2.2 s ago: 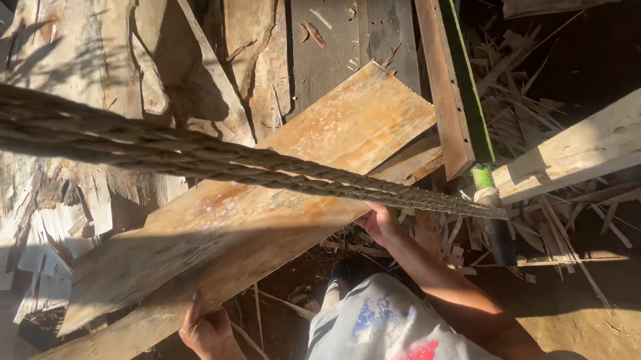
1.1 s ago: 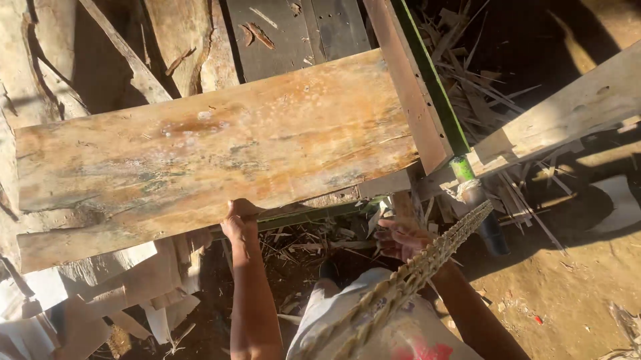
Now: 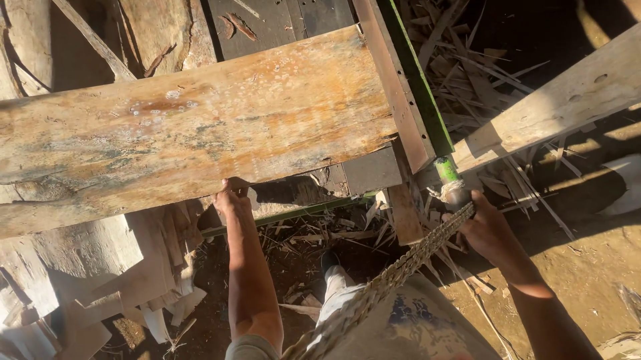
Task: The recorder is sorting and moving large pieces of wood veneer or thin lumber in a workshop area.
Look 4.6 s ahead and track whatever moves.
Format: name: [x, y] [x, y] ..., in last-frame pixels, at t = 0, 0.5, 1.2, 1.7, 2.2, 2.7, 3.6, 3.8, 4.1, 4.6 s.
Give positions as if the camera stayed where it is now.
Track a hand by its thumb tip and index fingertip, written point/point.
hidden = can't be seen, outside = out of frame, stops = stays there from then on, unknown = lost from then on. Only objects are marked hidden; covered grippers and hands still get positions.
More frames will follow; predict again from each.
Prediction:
large rectangular veneer sheet: [190, 130] [188, 125] [177, 134] [206, 127] [196, 137] [187, 176] [294, 102] [296, 102] [292, 105] [317, 81]
green cutter blade lever: [404, 85] [398, 93] [393, 96] [394, 86] [405, 74] [405, 74] [405, 74] [405, 74] [405, 74] [408, 67]
left hand: [225, 179]/[224, 181] [223, 176]/[219, 181] [222, 184]/[214, 188] [230, 179]/[226, 181] [204, 188]/[203, 191] [80, 190]/[85, 201] [265, 217]/[245, 212] [272, 219]/[264, 219] [271, 213]/[266, 194] [287, 180]/[277, 161]
right hand: [446, 213]/[454, 202] [436, 211]/[447, 200] [443, 220]/[452, 209] [446, 210]/[455, 200] [454, 232]/[450, 212] [375, 246]/[370, 207] [376, 210]/[372, 211] [391, 213]/[394, 208] [485, 200]/[454, 190] [461, 222]/[462, 210]

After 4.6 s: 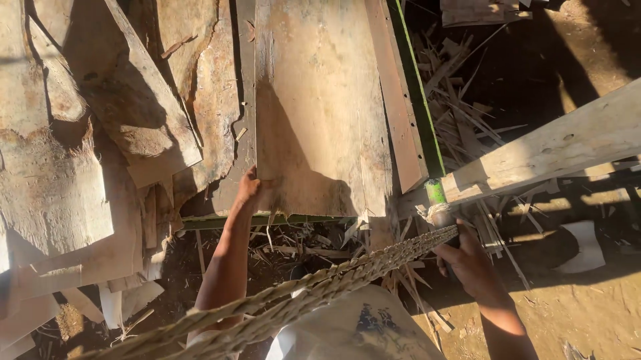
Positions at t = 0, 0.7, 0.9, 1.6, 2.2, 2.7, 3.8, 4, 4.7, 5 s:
large rectangular veneer sheet: [320, 95] [315, 90] [319, 84] [322, 83] [304, 94] [295, 141] [192, 177] [103, 241] outside outside
green cutter blade lever: [406, 95] [405, 91] [403, 95] [406, 105] [396, 109] [441, 97] stops
left hand: [276, 183]/[269, 163] [277, 161]/[273, 144] [281, 156]/[276, 138] [283, 146]/[277, 127] [264, 177]/[257, 166] [236, 227]/[238, 225] [170, 272]/[169, 261] outside/[76, 359] outside outside/[86, 353]
right hand: [435, 246]/[437, 234] [437, 243]/[437, 229] [436, 241]/[437, 228] [422, 245]/[431, 232] [427, 258]/[427, 246] [413, 273]/[397, 264] [318, 274]/[315, 268] [275, 280]/[271, 269] outside [167, 351]/[160, 337]

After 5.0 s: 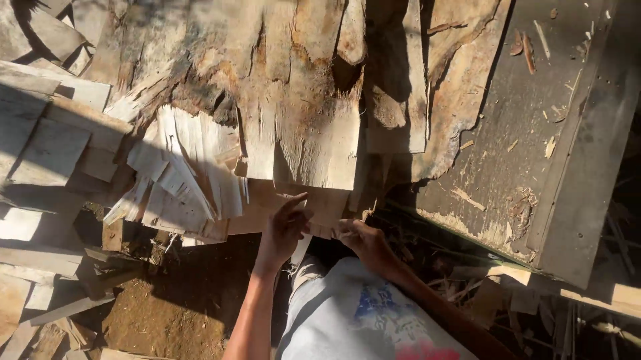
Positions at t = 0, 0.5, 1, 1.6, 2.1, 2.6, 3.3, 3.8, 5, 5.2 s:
small stained veneer piece: [393, 90] [393, 90] [393, 90] [427, 99] [468, 200] [463, 223] [464, 207] [521, 223] [525, 201] [533, 201]
green cutter blade lever: outside outside outside outside outside outside outside outside [627, 238] outside
left hand: [305, 216]/[304, 195] [391, 170]/[368, 159] [389, 156]/[375, 157] [399, 148]/[391, 144] [428, 255]/[423, 244] [411, 274]/[408, 248] [407, 180]/[418, 160] [489, 200]/[477, 178] [502, 185]/[500, 164] [514, 180]/[504, 159]
right hand: [344, 239]/[341, 224] [398, 264]/[397, 254] [399, 261]/[400, 251] [412, 258]/[417, 248] [482, 256]/[463, 224] [467, 269]/[464, 247] [531, 356]/[516, 336] outside outside outside

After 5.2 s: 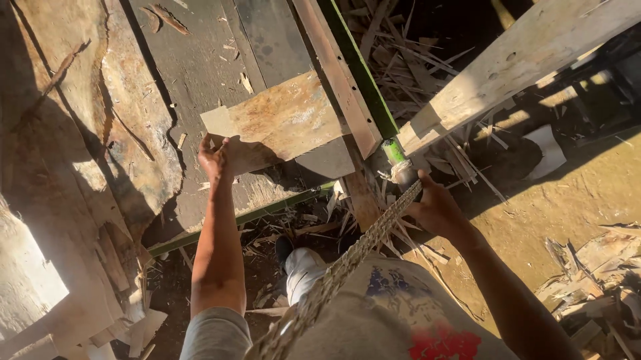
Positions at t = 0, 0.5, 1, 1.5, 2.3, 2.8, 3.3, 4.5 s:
small stained veneer piece: [278, 122] [275, 104] [271, 100] [243, 98] [305, 99] [303, 92] [309, 85] [308, 91]
green cutter blade lever: [346, 75] [342, 80] [339, 80] [341, 68] [358, 79] [370, 79] [357, 91] [359, 93]
left hand: [228, 140]/[210, 133] [228, 112]/[210, 106] [215, 111]/[205, 97] [213, 136]/[201, 135] [308, 147]/[306, 145] [309, 142]/[307, 142] [310, 140]/[311, 137] [312, 136]/[312, 138]
right hand: [402, 206]/[411, 183] [398, 219]/[408, 198] [394, 219]/[402, 209] [401, 212]/[413, 206] [416, 214]/[420, 193] [426, 212]/[433, 194] [400, 218]/[407, 205] [404, 221]/[411, 207]

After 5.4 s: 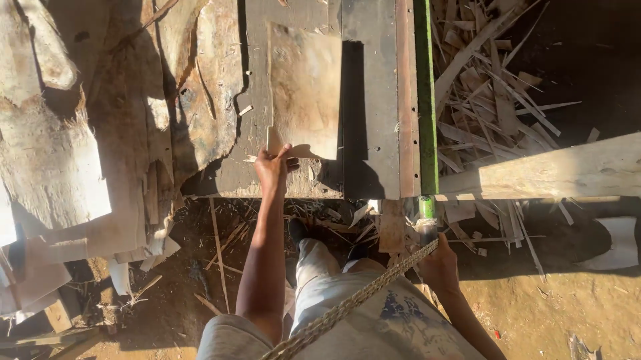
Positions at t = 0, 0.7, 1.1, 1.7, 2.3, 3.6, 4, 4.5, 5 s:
small stained veneer piece: [303, 92] [304, 107] [344, 98] [363, 91] [359, 94] hidden hidden hidden hidden
green cutter blade lever: [417, 95] [413, 90] [423, 91] [422, 86] [399, 93] [399, 79] [409, 86] [379, 100] [417, 127]
left hand: [283, 147]/[276, 144] [329, 146]/[322, 140] [312, 131]/[310, 125] [347, 128]/[334, 117] [341, 130]/[332, 120] [176, 225]/[162, 220] [326, 245]/[318, 227] [351, 256]/[343, 240] [250, 253]/[250, 241]
right hand: [415, 248]/[425, 239] [415, 247]/[427, 236] [422, 249]/[433, 227] [434, 243]/[454, 220] [408, 240]/[415, 226] [461, 190]/[447, 187] [476, 202]/[460, 200] [463, 230]/[444, 223] unknown

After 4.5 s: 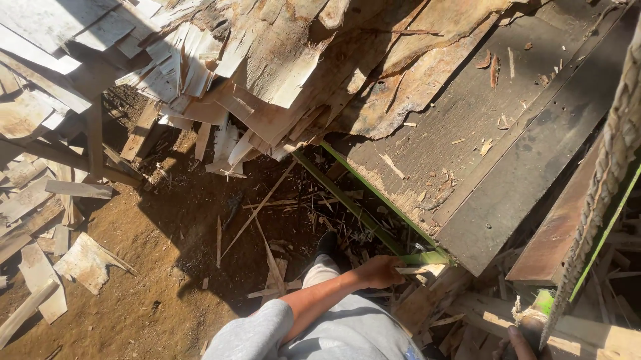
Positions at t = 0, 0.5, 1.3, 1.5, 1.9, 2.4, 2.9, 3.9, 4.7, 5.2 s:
green cutter blade lever: [576, 210] [583, 248] hidden hidden hidden hidden hidden hidden hidden hidden
ragged torn veneer sheet: [280, 30] [280, 30] [280, 30] [280, 30] [280, 30] [280, 30] [280, 30] outside outside outside
left hand: [403, 279]/[404, 265] [352, 203]/[351, 198] [267, 101]/[273, 102] [262, 75]/[262, 71] [285, 41]/[263, 32] [278, 28]/[255, 16] [286, 17]/[275, 22] outside/[279, 7] outside [301, 43]/[301, 36]

